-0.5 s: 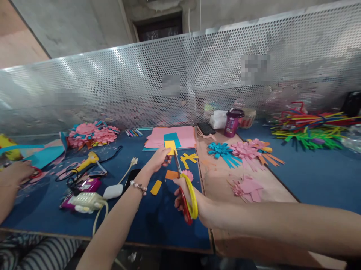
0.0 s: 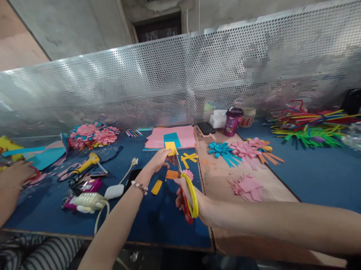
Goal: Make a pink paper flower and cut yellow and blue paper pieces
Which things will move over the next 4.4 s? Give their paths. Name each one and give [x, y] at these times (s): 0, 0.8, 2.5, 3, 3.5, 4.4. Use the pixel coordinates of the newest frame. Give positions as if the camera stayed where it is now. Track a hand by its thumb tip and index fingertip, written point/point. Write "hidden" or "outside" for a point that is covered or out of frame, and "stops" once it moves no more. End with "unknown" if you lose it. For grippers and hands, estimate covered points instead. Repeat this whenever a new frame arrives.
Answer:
scissors with yellow and red handles: [185, 187] [184, 186] [182, 183] [182, 184] [173, 184] [181, 180]
right hand: [177, 180]/[178, 192] [180, 181]/[180, 192] [173, 175]/[174, 189] [178, 176]/[174, 188] [175, 186]/[170, 191] [178, 176]/[177, 184]

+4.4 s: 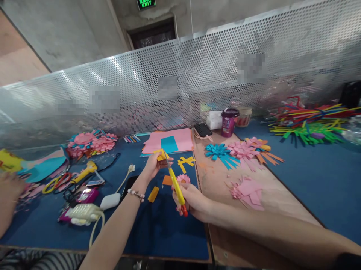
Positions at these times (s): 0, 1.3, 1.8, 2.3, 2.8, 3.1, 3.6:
scissors with yellow and red handles: [176, 186] [209, 173] [218, 163] [214, 163] [219, 162] [221, 165] [218, 166]
yellow paper piece: [161, 155] [166, 153] [173, 158] [179, 161] [173, 155] [176, 156] [182, 159]
left hand: [162, 153]/[168, 155] [166, 150]/[171, 155] [175, 157]/[175, 160] [179, 160]/[178, 157] [175, 156]/[173, 155] [179, 156]/[177, 156] [185, 160]/[183, 162]
right hand: [173, 182]/[172, 191] [209, 183]/[209, 186] [220, 170]/[223, 170] [215, 169]/[217, 171] [220, 168]/[221, 170] [223, 171]/[224, 172] [220, 169]/[222, 172]

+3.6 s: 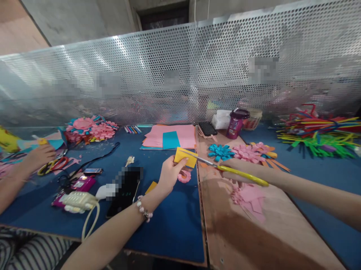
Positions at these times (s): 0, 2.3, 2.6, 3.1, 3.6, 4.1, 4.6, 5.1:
scissors with yellow and red handles: [223, 169] [221, 166] [223, 166] [219, 168] [216, 169] stops
yellow paper piece: [186, 157] [178, 154] [173, 146] [172, 146] [178, 150] stops
left hand: [189, 159]/[186, 160] [180, 155]/[180, 154] [173, 149]/[173, 147] [173, 148]/[171, 147] [179, 152]/[176, 150] stops
right hand: [225, 172]/[226, 176] [218, 171]/[221, 170] [219, 164]/[222, 168] [213, 163]/[219, 169] [211, 162]/[217, 170] [211, 161]/[215, 168] [210, 163]/[216, 172] [209, 167]/[215, 172]

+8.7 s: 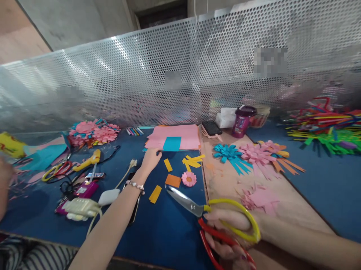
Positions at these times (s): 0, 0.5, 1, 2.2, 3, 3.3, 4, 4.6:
small blue paper sheet: [172, 144] [172, 144] [172, 144] [172, 144] [174, 146] [177, 146] [189, 148] [187, 150]
narrow yellow paper strip: hidden hidden hidden [178, 165] [182, 175] stops
left hand: [161, 152]/[164, 149] [164, 154]/[166, 150] [189, 163]/[192, 162] [180, 163]/[175, 165] [171, 153]/[168, 145] [172, 155]/[172, 147] [172, 151]/[172, 147] [174, 153]/[175, 148]

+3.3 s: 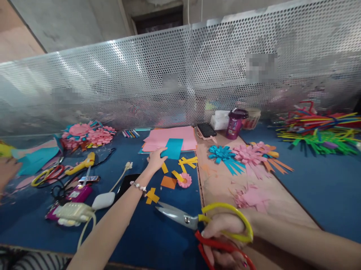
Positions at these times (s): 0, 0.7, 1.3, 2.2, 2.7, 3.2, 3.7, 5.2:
small blue paper sheet: [173, 149] [184, 150] [182, 151] [186, 154] [185, 157] [185, 159] [184, 159] [171, 157]
left hand: [167, 157]/[168, 149] [168, 153]/[168, 149] [169, 155]/[171, 150] [177, 155]/[178, 155] [177, 156]/[176, 161] [177, 156]/[176, 162] [178, 157]/[177, 162] [164, 150]/[164, 152]
right hand: [207, 232]/[219, 256] [206, 221]/[208, 227] [180, 159]/[178, 142] [185, 149]/[183, 146] [185, 153]/[185, 152] [183, 161]/[183, 156] [183, 162]/[183, 157] [181, 160]/[180, 155]

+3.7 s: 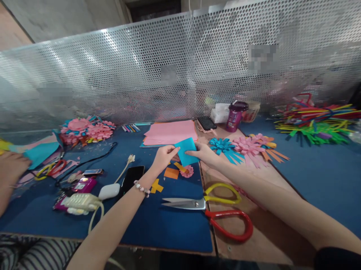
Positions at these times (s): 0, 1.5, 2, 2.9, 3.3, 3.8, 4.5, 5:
small blue paper sheet: [187, 151] [174, 149] [181, 154] [180, 154] [180, 153] stops
left hand: [180, 148]/[179, 153] [167, 142]/[167, 144] [174, 145]/[174, 147] [174, 146]/[174, 150] [172, 145]/[172, 149] [171, 144]/[170, 147] stops
right hand: [186, 153]/[185, 149] [184, 151]/[183, 146] [183, 156]/[182, 155] [187, 146]/[186, 152] [182, 157]/[183, 160] [180, 160]/[179, 161] [182, 152]/[180, 160] [179, 163]/[178, 162]

